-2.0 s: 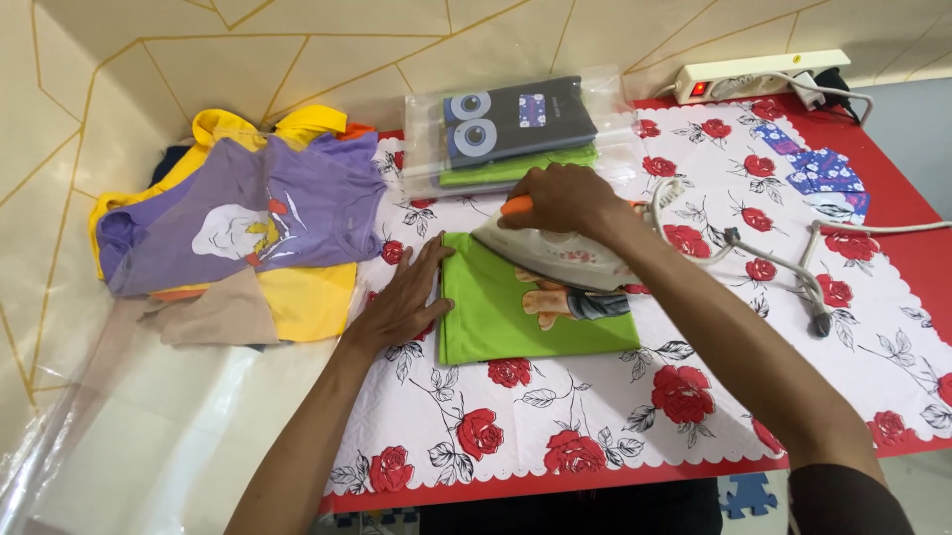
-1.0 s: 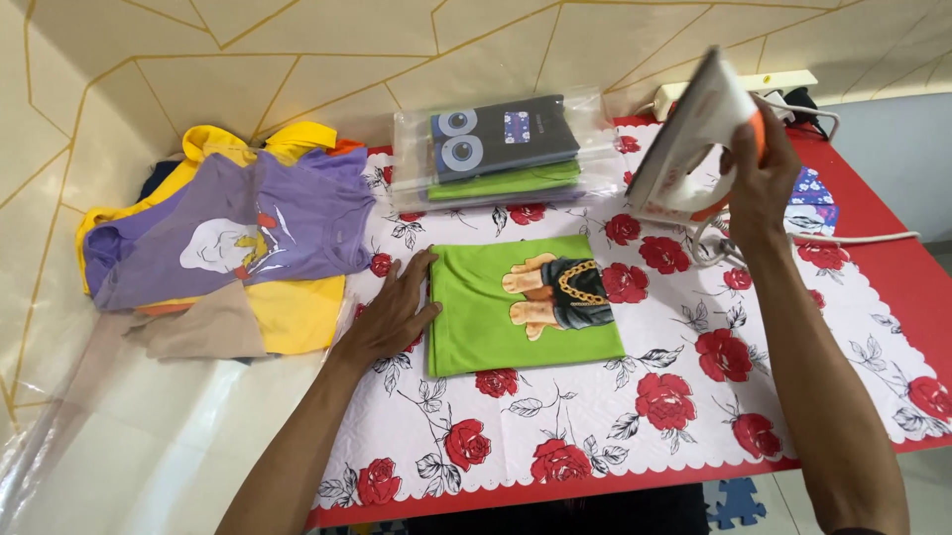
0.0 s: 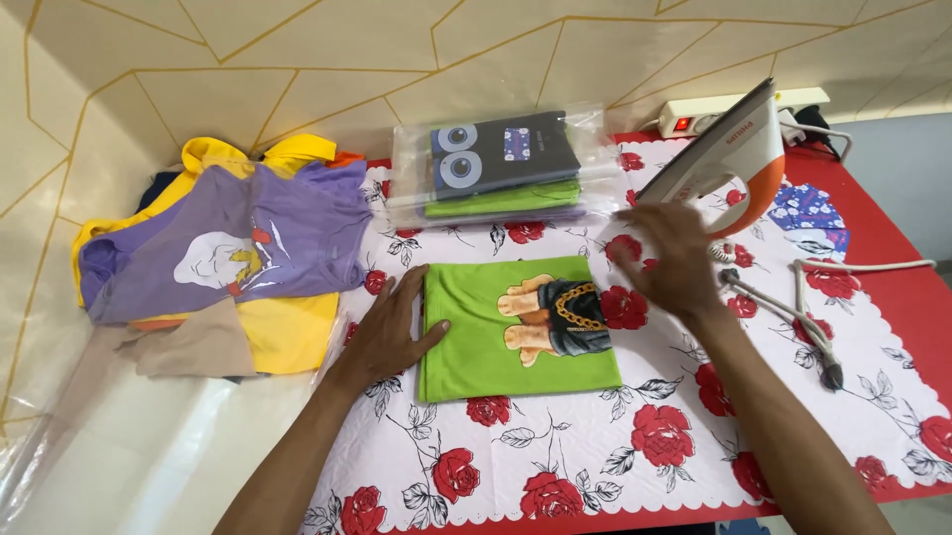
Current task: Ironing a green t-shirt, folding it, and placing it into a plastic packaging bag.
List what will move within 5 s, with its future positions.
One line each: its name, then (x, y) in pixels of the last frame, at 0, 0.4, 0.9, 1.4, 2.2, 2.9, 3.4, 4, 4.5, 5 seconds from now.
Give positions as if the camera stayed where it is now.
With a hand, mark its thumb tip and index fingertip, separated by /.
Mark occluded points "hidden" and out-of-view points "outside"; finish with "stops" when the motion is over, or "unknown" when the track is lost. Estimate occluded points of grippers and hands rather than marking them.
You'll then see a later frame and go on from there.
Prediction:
green t-shirt with cat print: (516, 328) (516, 329) (519, 340) (525, 364) (532, 352) (519, 319) (503, 275) (457, 244) (442, 299) (442, 316)
left hand: (448, 323)/(432, 269) (440, 318)/(419, 254) (438, 304)/(426, 270) (459, 351)/(462, 303) (487, 406)/(489, 335) (433, 308)/(446, 284) (397, 266)/(416, 249) (364, 258)/(366, 234) (327, 249)/(341, 220) (356, 388)/(372, 366)
right hand: (609, 245)/(614, 217) (545, 307)/(559, 262) (571, 265)/(555, 257) (522, 331)/(517, 264) (546, 323)/(531, 310) (570, 282)/(558, 267) (525, 219)/(537, 203) (529, 215)/(525, 189) (509, 239)/(501, 224) (516, 357)/(494, 346)

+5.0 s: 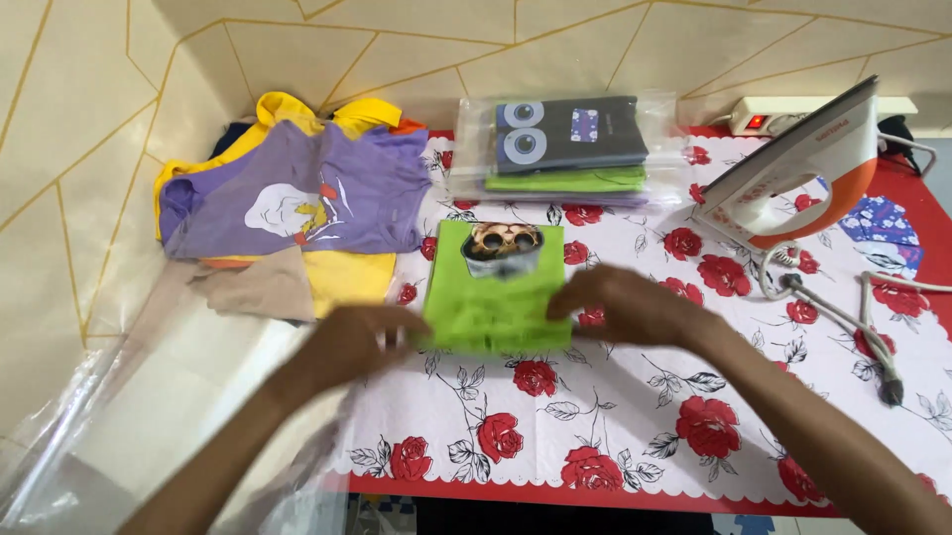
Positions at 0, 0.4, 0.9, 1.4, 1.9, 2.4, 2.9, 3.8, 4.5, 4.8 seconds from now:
white and orange clothes iron: (799, 171) (799, 171) (799, 171) (799, 171) (799, 171) (799, 171) (799, 171) (799, 171) (835, 154) (852, 151)
green t-shirt with cat print: (497, 287) (495, 302) (493, 305) (482, 321) (491, 307) stops
clear plastic packaging bag: hidden hidden hidden hidden hidden (223, 357) (221, 343) (532, 395) (538, 384) (537, 386)
left hand: (412, 344)/(428, 326) (420, 361)/(415, 340) (413, 345)/(410, 334) (457, 226)/(460, 228) (480, 240)/(505, 218) (348, 406)/(334, 350) (312, 378)/(327, 354) (678, 485)/(718, 461) (679, 463)/(703, 454) (673, 479)/(706, 451)
right hand: (570, 334)/(548, 320) (551, 301)/(537, 285) (549, 245)/(537, 224) (553, 421)/(514, 402) (463, 406)/(428, 367) (569, 343)/(555, 329) (585, 331)/(572, 312) (816, 192)/(878, 178) (834, 186)/(850, 194) (840, 183)/(861, 200)

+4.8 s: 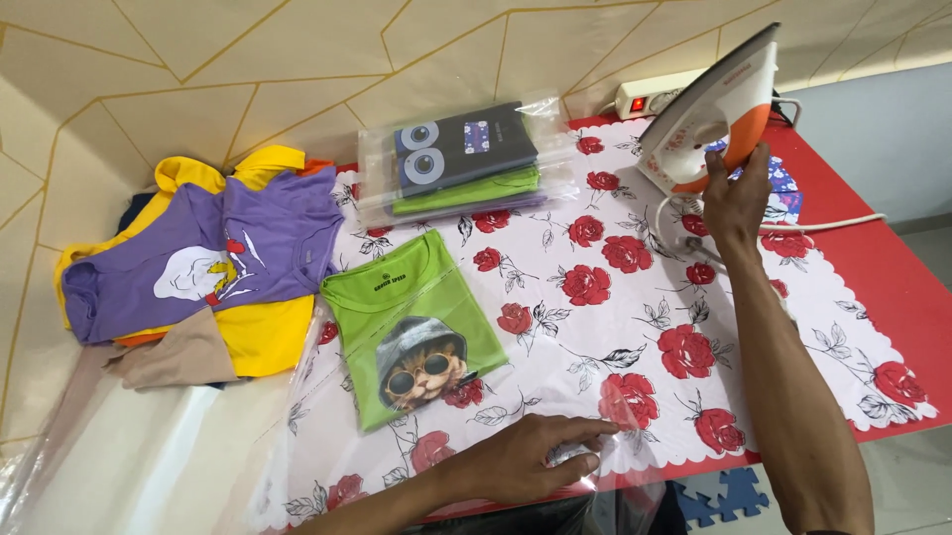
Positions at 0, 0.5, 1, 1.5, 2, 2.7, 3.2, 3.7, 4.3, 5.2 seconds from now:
green t-shirt with cat print: (412, 328) (412, 328) (412, 328) (412, 328) (412, 328) (412, 328) (412, 328) (393, 338) (381, 334) (383, 336)
clear plastic packaging bag: (454, 398) (448, 397) (450, 384) (483, 360) (510, 352) (550, 353) (590, 351) (627, 336) (637, 339) (641, 338)
left hand: (591, 461)/(622, 427) (520, 390)/(547, 361) (409, 309)/(414, 293) (347, 228)/(349, 229) (368, 268)/(366, 262) (379, 301)/(348, 289) (374, 366)/(355, 331) (450, 426)/(442, 369) (407, 381)/(408, 366) (414, 375)/(423, 345)
right hand: (712, 149)/(733, 162) (717, 145)/(790, 120) (589, 221)/(581, 225) (678, 340)/(579, 333) (634, 266)/(623, 264) (584, 284)/(573, 250) (652, 355)/(581, 271) (481, 378)/(461, 345) (505, 408)/(482, 369) (493, 392)/(490, 378)

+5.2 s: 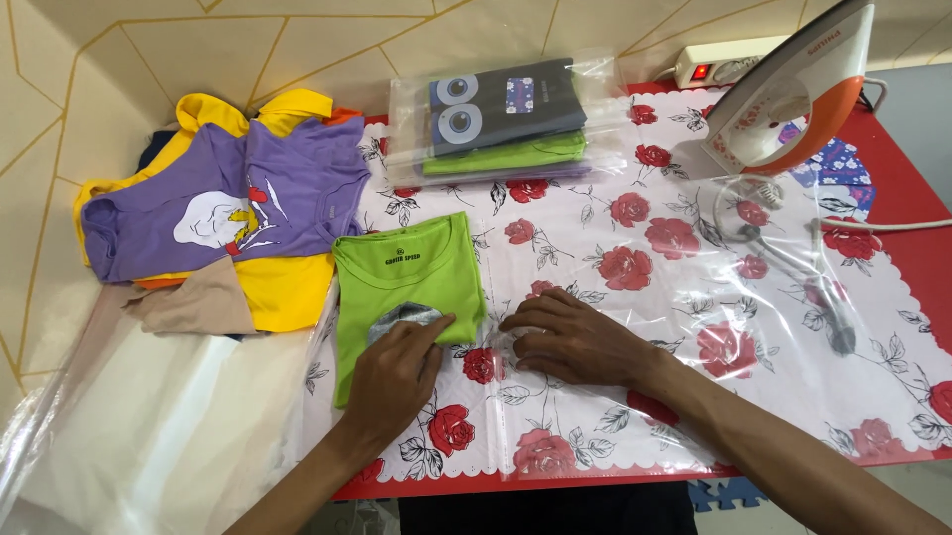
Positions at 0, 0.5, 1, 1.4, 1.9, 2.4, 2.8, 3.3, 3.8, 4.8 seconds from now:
green t-shirt with cat print: (408, 302) (418, 302) (431, 314) (443, 328) (440, 336) (444, 341) (469, 321) (480, 321) (507, 319) (580, 311)
left hand: (437, 344)/(448, 314) (461, 341)/(481, 312) (490, 386)/(512, 361) (481, 405)/(514, 381) (486, 265)/(459, 216) (483, 281)/(490, 270) (522, 256)/(517, 228) (499, 335)/(508, 285) (518, 366)/(527, 308) (586, 354)/(591, 292)
right hand: (518, 370)/(515, 355) (513, 367)/(521, 358) (524, 353)/(530, 340) (517, 363)/(513, 345) (521, 361)/(520, 341) (520, 356)/(519, 333) (519, 359)/(502, 332) (520, 332)/(510, 286) (534, 310)/(530, 266) (539, 307)/(535, 255)

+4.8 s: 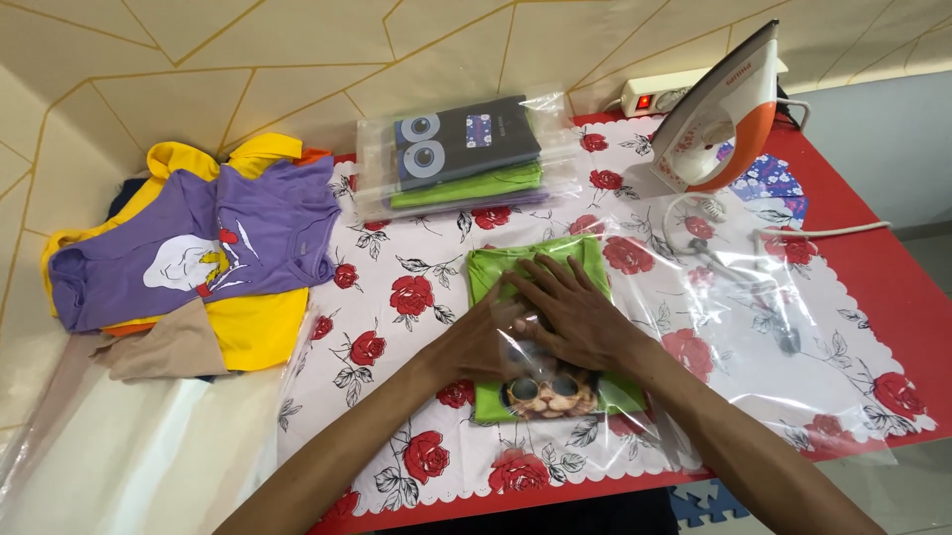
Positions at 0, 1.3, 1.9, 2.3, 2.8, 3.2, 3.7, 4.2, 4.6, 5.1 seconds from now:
green t-shirt with cat print: (550, 330) (494, 365) (409, 384) (409, 384) (434, 374) (459, 371) (500, 354) (527, 343) (481, 367) (501, 360)
clear plastic packaging bag: (662, 339) (602, 368) (525, 371) (539, 364) (539, 357) (528, 363) (509, 362) (506, 356) (507, 361) (492, 361)
left hand: (556, 371)/(558, 311) (461, 488)/(494, 397) (397, 513)/(413, 416) (386, 433)/(415, 387) (424, 417)/(450, 376) (446, 415)/(471, 379) (489, 400)/(514, 356) (504, 383)/(522, 350) (449, 425)/(477, 351) (465, 422)/(497, 361)
right hand: (508, 328)/(503, 278) (577, 347)/(572, 282) (489, 327)/(479, 277) (585, 273)/(570, 239) (593, 270)/(575, 235) (596, 269)/(575, 237) (592, 269)/(574, 235) (598, 263)/(584, 227) (588, 283)/(574, 243) (604, 259)/(575, 243)

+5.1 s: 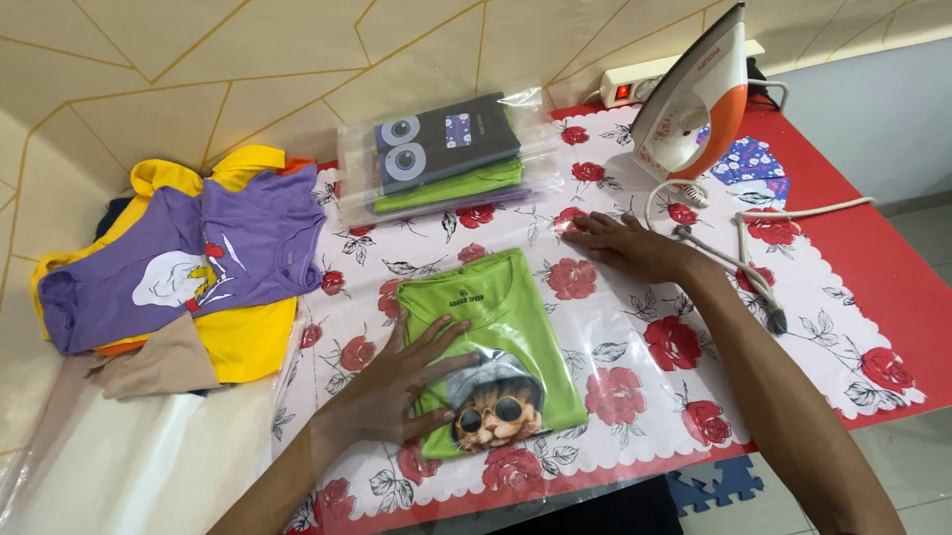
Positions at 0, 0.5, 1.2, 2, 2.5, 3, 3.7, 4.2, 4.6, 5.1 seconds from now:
green t-shirt with cat print: (486, 355) (528, 343) (557, 340) (565, 340) stops
left hand: (454, 418)/(485, 356) (502, 402)/(531, 344) (521, 402)/(557, 344) (496, 353)/(490, 295) (474, 340)/(463, 280) (476, 355)/(463, 298) (318, 326)/(321, 293) (531, 336)/(489, 262) (528, 336)/(489, 265) (451, 261)/(443, 236)
right hand: (589, 249)/(561, 235) (590, 249)/(558, 236) (592, 241)/(563, 220) (526, 292)/(519, 238) (516, 353)/(495, 279) (503, 381)/(473, 302) (497, 345)/(477, 282) (509, 323)/(509, 247) (508, 319)/(509, 250) (518, 277)/(518, 228)

